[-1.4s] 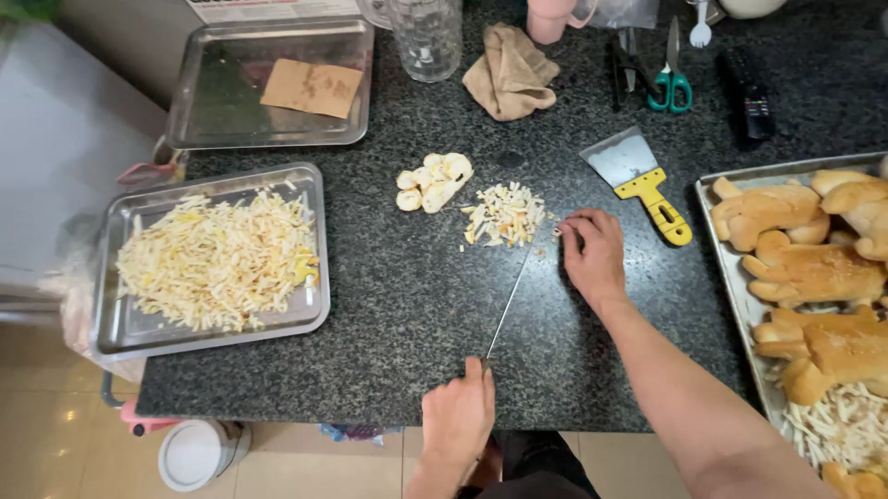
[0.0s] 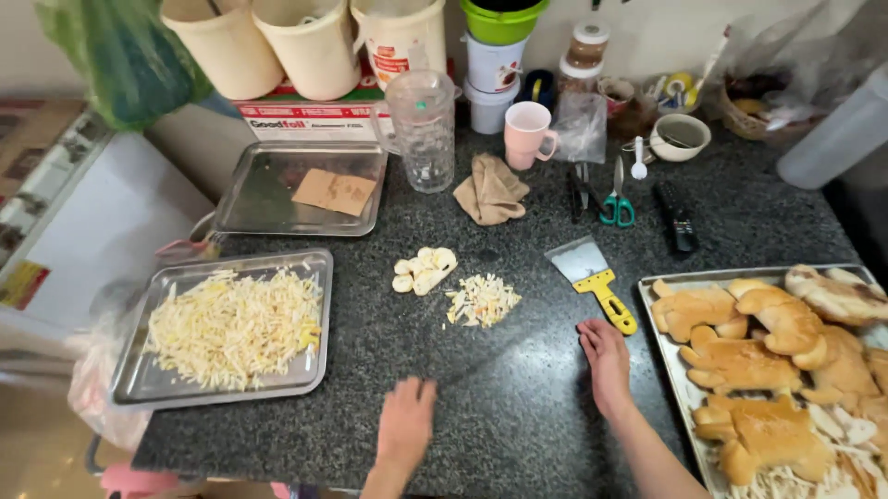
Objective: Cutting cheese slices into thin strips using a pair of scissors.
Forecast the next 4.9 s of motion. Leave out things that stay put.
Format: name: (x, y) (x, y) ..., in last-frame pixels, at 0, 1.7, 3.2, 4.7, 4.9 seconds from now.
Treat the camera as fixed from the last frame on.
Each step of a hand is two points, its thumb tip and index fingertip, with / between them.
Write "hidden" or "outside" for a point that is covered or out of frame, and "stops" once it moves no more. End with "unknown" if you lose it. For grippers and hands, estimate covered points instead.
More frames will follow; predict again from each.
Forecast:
teal-handled scissors: (617, 198) (547, 216) (294, 305) (448, 333) (447, 335)
pale cheese slice: hidden hidden (400, 270) (494, 303) (493, 306)
left hand: (428, 405)/(430, 388) (301, 427)/(292, 410) (316, 330)/(311, 312) (458, 365)/(454, 345) (461, 365)/(462, 342)
right hand: (605, 331)/(592, 321) (541, 240)/(569, 228) (401, 290)/(402, 276) (487, 307)/(484, 309) (483, 307)/(485, 309)

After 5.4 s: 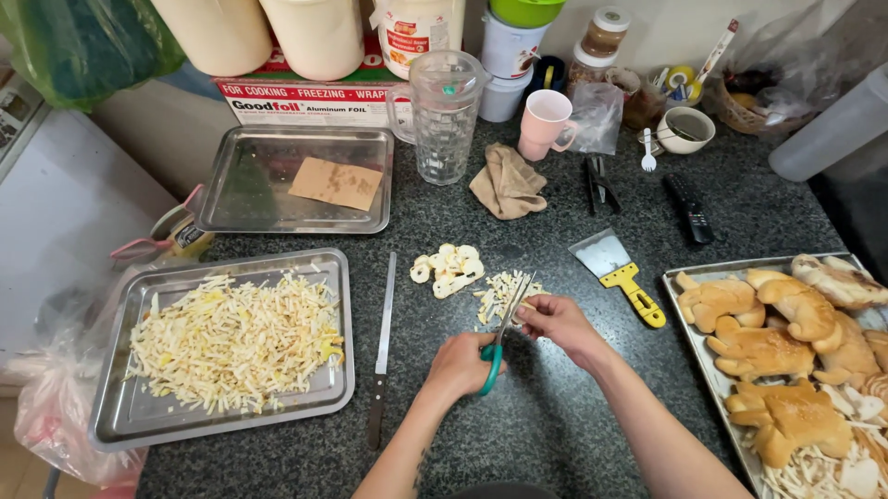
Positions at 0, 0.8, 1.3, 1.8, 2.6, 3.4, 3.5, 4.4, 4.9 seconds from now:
right hand: (518, 311)/(520, 312) (528, 297)/(529, 295) (526, 298)/(525, 298) (521, 305)/(521, 305) (528, 293)/(529, 294) (527, 303)/(528, 305) (529, 301)/(528, 305) (530, 296)/(528, 298) (532, 298)/(533, 303)

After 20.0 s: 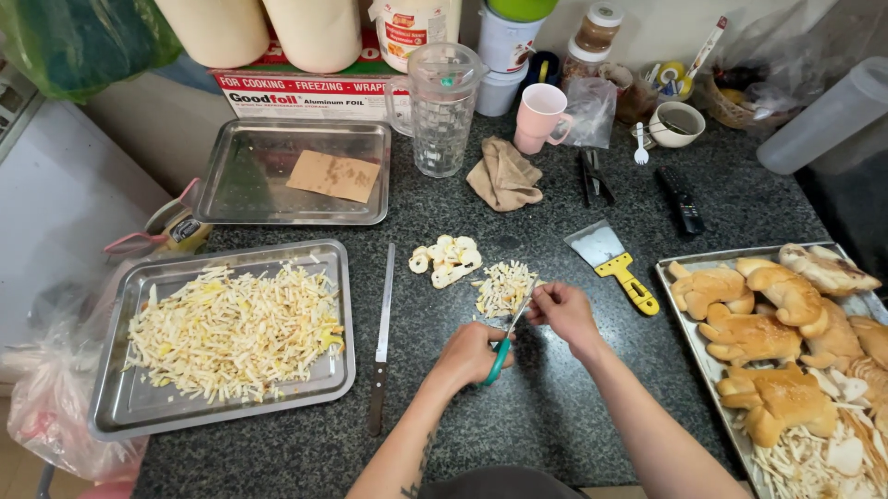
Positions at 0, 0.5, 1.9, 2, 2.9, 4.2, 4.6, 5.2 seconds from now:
teal-handled scissors: (508, 334) (486, 346) (420, 346) (417, 343) (530, 321) (536, 330) stops
round pale cheese slice: (418, 263) (418, 263) (414, 252) (419, 245) (566, 265) (547, 288) (544, 286) (547, 278)
left hand: (511, 358)/(510, 351) (497, 362)/(487, 348) (435, 358)/(431, 357) (435, 357)/(429, 355) (541, 341)/(521, 319) (555, 351)/(540, 337) (554, 352)/(543, 344) (557, 351)/(539, 335)
right hand: (538, 291)/(533, 297) (549, 292)/(546, 300) (414, 258)/(415, 253) (424, 246)/(424, 242) (563, 271)/(556, 268) (542, 292)/(539, 294) (542, 287)/(536, 293) (545, 281)/(541, 280)

